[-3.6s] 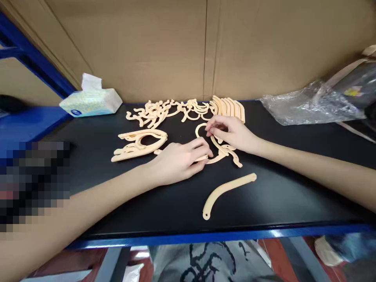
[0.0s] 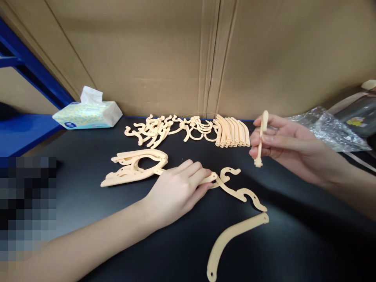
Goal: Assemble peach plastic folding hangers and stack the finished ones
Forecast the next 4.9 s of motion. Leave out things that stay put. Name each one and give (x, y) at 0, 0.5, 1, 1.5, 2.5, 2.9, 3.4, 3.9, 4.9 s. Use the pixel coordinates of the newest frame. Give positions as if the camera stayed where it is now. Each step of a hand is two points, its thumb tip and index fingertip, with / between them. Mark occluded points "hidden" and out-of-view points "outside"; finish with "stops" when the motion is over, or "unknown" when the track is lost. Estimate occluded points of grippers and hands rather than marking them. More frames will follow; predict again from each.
peach plastic hanger hook: (263, 133) (239, 155) (232, 157) (233, 161) (232, 164) (233, 160) (235, 157) (241, 157) (209, 150)
peach curved hanger arm: (197, 179) (201, 180) (199, 180) (199, 183) (199, 181) (197, 177) (194, 177) (205, 182) (189, 198)
peach curved hanger arm: (231, 232) (231, 232) (231, 232) (231, 232) (231, 232) (231, 232) (231, 232) (231, 232) (225, 221)
left hand: (209, 183)/(209, 178) (220, 193)/(220, 180) (225, 196)/(216, 192) (223, 198)/(223, 185) (215, 194)/(234, 189) (214, 191)/(228, 185) (215, 188)/(226, 180) (210, 184)/(220, 171) (213, 172)/(215, 176)
right hand: (259, 138)/(255, 126) (238, 160)/(234, 151) (233, 164)/(225, 154) (233, 164)/(226, 156) (232, 169)/(223, 160) (232, 167)/(226, 159) (233, 163)/(229, 157) (235, 172)/(237, 165) (228, 228)/(225, 226)

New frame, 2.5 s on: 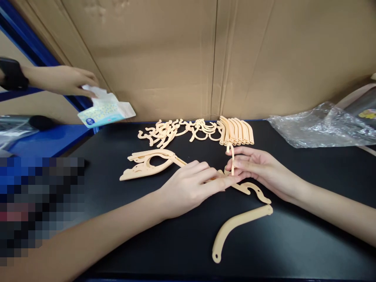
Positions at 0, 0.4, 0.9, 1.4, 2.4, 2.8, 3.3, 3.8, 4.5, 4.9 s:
peach plastic hanger hook: (233, 157) (234, 153) (236, 151) (241, 150) (211, 145) (210, 146) (214, 148) (220, 156) stops
peach curved hanger arm: (203, 172) (201, 170) (199, 170) (209, 174) (194, 187) (193, 189) (190, 192) (190, 198) (191, 200) (198, 194)
peach curved hanger arm: (236, 221) (236, 221) (236, 221) (236, 221) (228, 210) (237, 171) (236, 177) (236, 180) (236, 187) (236, 190)
left hand: (217, 184)/(235, 179) (217, 182)/(230, 177) (218, 179)/(228, 172) (213, 176)/(222, 164) (216, 165)/(217, 168) (216, 165)/(217, 169) (214, 165)/(222, 164) (221, 177)/(228, 179) (224, 180)/(219, 184) (220, 176)/(223, 185)
right hand: (233, 161)/(225, 154) (232, 159)/(228, 154) (234, 156)/(231, 152) (235, 163)/(238, 157) (230, 212)/(227, 212) (243, 172)/(234, 171) (234, 180)/(229, 176) (233, 184)/(237, 179) (233, 191)/(240, 188) (233, 190)/(237, 191)

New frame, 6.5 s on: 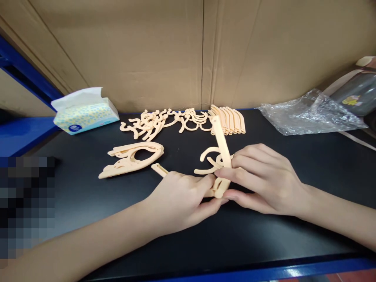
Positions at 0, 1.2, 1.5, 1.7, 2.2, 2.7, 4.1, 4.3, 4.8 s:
peach plastic hanger hook: (210, 151) (229, 140) (222, 153) (219, 156) (220, 151) (226, 155) (224, 139) (224, 137) (227, 130)
peach curved hanger arm: (182, 182) (227, 129) (218, 145) (215, 149) (220, 147) (229, 149) (225, 127) (226, 125) (232, 123)
peach curved hanger arm: (224, 153) (277, 185) (271, 190) (272, 190) (260, 186) (232, 168) (222, 164) (224, 163) (227, 163)
peach notched hanger end piece: hidden (233, 172) (229, 171) (226, 167) (216, 162) (208, 160) (195, 160) (196, 160) (194, 158)
left hand: (222, 197)/(208, 196) (211, 175)/(216, 173) (208, 175)/(216, 173) (202, 167)/(208, 167) (185, 163)/(200, 161) (208, 168)/(192, 170) (202, 161)/(191, 169) (203, 162)/(192, 171) (197, 157)/(190, 168)
right hand: (224, 191)/(220, 175) (239, 140)/(234, 145) (233, 153)/(224, 156) (235, 151)/(225, 153) (263, 175)/(250, 177) (240, 175)/(244, 171) (229, 163)/(223, 141) (232, 162)/(223, 138) (235, 157)/(225, 129)

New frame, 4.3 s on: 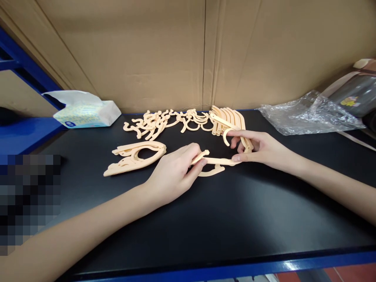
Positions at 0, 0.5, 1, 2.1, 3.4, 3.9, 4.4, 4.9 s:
peach plastic hanger hook: (225, 136) (227, 129) (227, 128) (226, 133) (222, 137) (224, 133) (220, 133) (218, 133)
peach curved hanger arm: (227, 125) (232, 123) (232, 121) (229, 123) (228, 128) (235, 125) (238, 122) (239, 122)
peach curved hanger arm: (224, 161) (227, 161) (228, 160) (229, 163) (238, 173) (235, 165) (233, 176) (235, 167)
peach notched hanger end piece: (198, 157) (196, 155) (196, 161) (195, 166) (189, 169) (214, 156) (208, 164) (226, 163)
left hand: (204, 160)/(194, 168) (199, 155)/(192, 165) (208, 165)/(192, 169) (207, 169)/(189, 169) (207, 186)/(205, 187) (203, 173)/(216, 176) (220, 210)/(209, 190) (205, 188)/(225, 185)
right hand: (233, 160)/(224, 137) (236, 155)/(226, 129) (236, 154)/(226, 129) (236, 156)/(225, 135) (235, 141)/(224, 137) (243, 128)/(238, 131) (238, 137)/(234, 136) (236, 142)/(231, 138)

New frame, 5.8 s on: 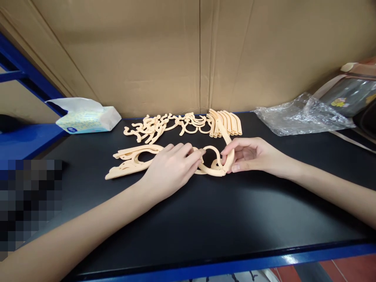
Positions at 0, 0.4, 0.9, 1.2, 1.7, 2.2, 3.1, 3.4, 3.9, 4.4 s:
peach plastic hanger hook: (213, 149) (210, 144) (206, 159) (201, 162) hidden hidden hidden hidden hidden hidden
peach curved hanger arm: (225, 135) (226, 144) (207, 170) (204, 171) (210, 180) (207, 178) (205, 169) (205, 171) (205, 174) (205, 175)
peach curved hanger arm: (209, 171) (199, 159) (202, 151) (205, 156) (206, 155) (204, 155) (205, 150) (205, 150) (206, 152) (206, 154)
peach notched hanger end piece: (200, 157) (199, 145) (205, 155) (207, 161) (210, 159) hidden hidden hidden hidden hidden
peach notched hanger end piece: (216, 165) (216, 165) (238, 167) (239, 166) (234, 156) (236, 155) (235, 158) (233, 162) (235, 164) (233, 167)
left hand: (199, 161)/(201, 154) (203, 166)/(202, 159) (194, 162)/(194, 163) (188, 162)/(197, 164) (213, 187)/(222, 180) (209, 182)/(204, 184) (212, 175)/(207, 177) (211, 177)/(210, 179) (213, 180)/(208, 183) (212, 181)/(210, 183)
right hand: (233, 172)/(223, 158) (227, 167)/(212, 146) (238, 153)/(216, 144) (235, 150)/(223, 146) (236, 159)/(227, 165) (230, 157)/(231, 155) (226, 164)/(226, 168) (224, 172)/(223, 174) stops

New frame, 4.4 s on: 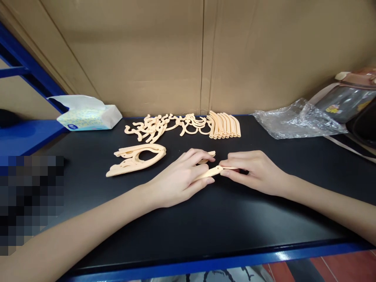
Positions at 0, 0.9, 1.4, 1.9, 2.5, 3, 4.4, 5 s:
peach plastic hanger hook: hidden hidden (204, 169) (199, 159) (211, 161) (224, 167) (214, 157) (144, 148)
peach curved hanger arm: (206, 174) (204, 179) (207, 183) (213, 191) (222, 175) (231, 166) (220, 152) (144, 143)
peach curved hanger arm: (207, 154) (207, 154) (191, 160) (187, 161) (196, 175) (218, 186) (212, 180) (146, 164)
peach notched hanger end piece: hidden hidden hidden hidden hidden (209, 176) (202, 174) (132, 164)
peach notched hanger end piece: (233, 168) (233, 172) (216, 155) (216, 176) (222, 160) (219, 160) (204, 151) (131, 146)
left hand: (213, 180)/(210, 182) (204, 169)/(207, 177) (199, 166)/(207, 168) (191, 157)/(202, 154) (200, 162)/(208, 157) (208, 184)/(212, 178) (208, 181)/(221, 152) (139, 162)/(148, 140)
right hand: (225, 173)/(221, 174) (227, 175)/(227, 174) (233, 164)/(223, 168) (225, 201)/(235, 190) (230, 164)/(224, 169) (229, 158)/(227, 158) (228, 162)/(227, 170) (225, 164)/(221, 166)

